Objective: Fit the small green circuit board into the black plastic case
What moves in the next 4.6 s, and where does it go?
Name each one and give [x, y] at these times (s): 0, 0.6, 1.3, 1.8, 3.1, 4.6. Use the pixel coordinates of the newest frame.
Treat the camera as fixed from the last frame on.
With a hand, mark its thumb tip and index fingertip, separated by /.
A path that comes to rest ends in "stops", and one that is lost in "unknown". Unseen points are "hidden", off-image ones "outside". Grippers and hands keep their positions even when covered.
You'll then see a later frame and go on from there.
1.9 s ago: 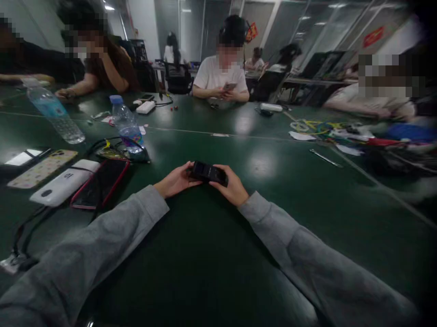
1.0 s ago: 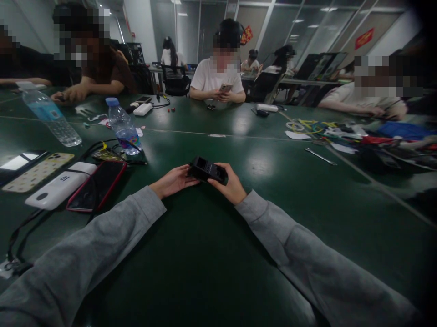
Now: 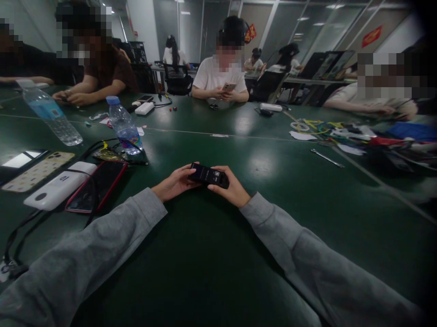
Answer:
black plastic case: [209, 176] [207, 174] [210, 173] [209, 176] [216, 168] [225, 166]
right hand: [209, 186]/[212, 170] [220, 172]/[215, 167] [222, 168]/[214, 167] [210, 187]/[213, 169] [217, 178]/[225, 163] [224, 172]/[231, 161]

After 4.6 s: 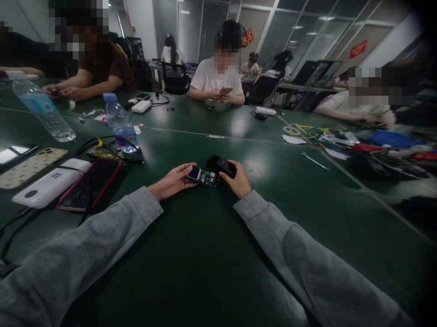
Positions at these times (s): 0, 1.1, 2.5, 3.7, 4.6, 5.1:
black plastic case: [221, 166] [221, 166] [224, 161] [207, 174] [205, 177] [204, 177]
left hand: [192, 169]/[196, 163] [191, 167]/[195, 164] [190, 166]/[195, 164] [185, 158]/[195, 165] [192, 171]/[196, 161] [191, 170]/[195, 161]
right hand: [220, 173]/[227, 162] [220, 173]/[226, 162] [222, 168]/[232, 157] [208, 185]/[211, 167] [206, 188]/[208, 170] [205, 187]/[210, 170]

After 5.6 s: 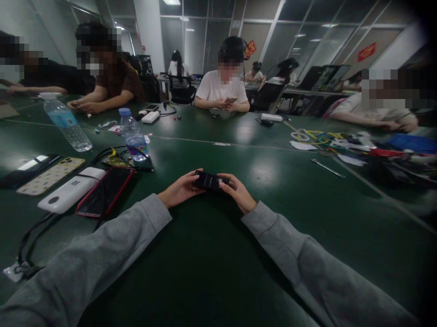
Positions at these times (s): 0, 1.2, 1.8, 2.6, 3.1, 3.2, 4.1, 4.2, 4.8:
black plastic case: [211, 182] [211, 186] [211, 186] [212, 184] [234, 168] [234, 168] [217, 180] [215, 181] [211, 185]
right hand: [220, 183]/[219, 176] [218, 186]/[216, 180] [212, 196]/[213, 176] [214, 195]/[216, 174] [237, 177]/[243, 160] [237, 174]/[242, 160] [221, 191]/[224, 171] [220, 191]/[222, 172] [215, 193]/[216, 174]

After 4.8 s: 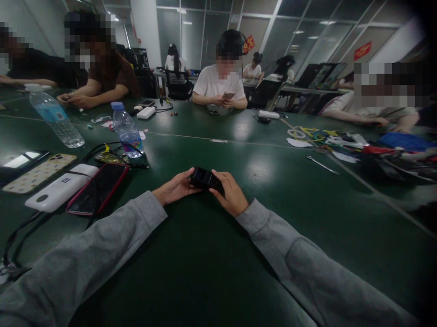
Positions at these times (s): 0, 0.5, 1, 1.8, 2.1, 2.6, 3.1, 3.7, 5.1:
black plastic case: [206, 180] [207, 176] [205, 180] [205, 179] [221, 168] [226, 164] [225, 169] stops
left hand: [193, 167]/[200, 170] [194, 169]/[201, 169] [197, 175]/[201, 166] [191, 163]/[200, 167] [192, 167]/[200, 168] [193, 170]/[198, 166] [193, 170]/[199, 167] [193, 170]/[201, 167] [185, 160]/[202, 165]
right hand: [211, 188]/[212, 168] [211, 188]/[213, 165] [210, 189]/[210, 166] [208, 190]/[210, 169] [222, 181]/[231, 161] [227, 170]/[234, 160] [225, 172]/[231, 162] [210, 188]/[211, 169] [222, 174]/[227, 161]

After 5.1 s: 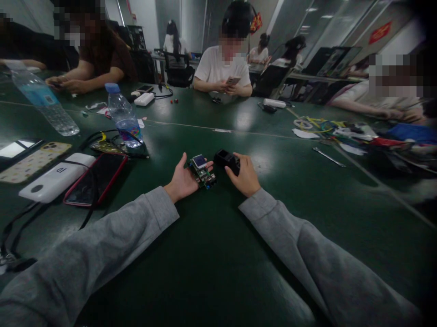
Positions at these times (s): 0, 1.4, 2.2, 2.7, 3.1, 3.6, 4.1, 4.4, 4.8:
black plastic case: [227, 163] [209, 167] [200, 169] [203, 172] [205, 174] [213, 168] stops
left hand: [188, 152]/[205, 157] [188, 153]/[212, 157] [185, 152]/[204, 158] [193, 153]/[209, 158] [196, 155]/[213, 159] [209, 161]/[213, 163] [215, 172]/[211, 161] stops
right hand: [226, 167]/[232, 153] [213, 173]/[217, 158] [203, 182]/[208, 159] [211, 174]/[211, 161] [210, 177]/[210, 165] [216, 170]/[220, 163] stops

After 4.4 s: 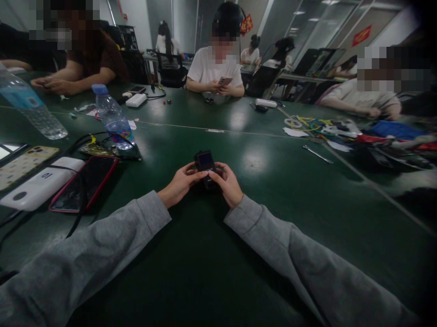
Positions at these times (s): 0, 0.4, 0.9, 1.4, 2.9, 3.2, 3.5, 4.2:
black plastic case: [206, 169] [206, 169] [207, 170] [207, 170] [204, 171] [203, 173] stops
left hand: [206, 174]/[203, 161] [206, 175]/[203, 162] [206, 175]/[204, 162] [204, 172]/[202, 163] [206, 173]/[202, 163] [191, 155]/[206, 166] [188, 155]/[206, 165] [186, 155]/[201, 165]
right hand: [209, 171]/[213, 165] [210, 173]/[213, 165] [209, 173]/[212, 163] [208, 173]/[213, 164] [205, 177]/[211, 165] [204, 176]/[208, 166] [202, 176]/[202, 167] [199, 185]/[206, 158]

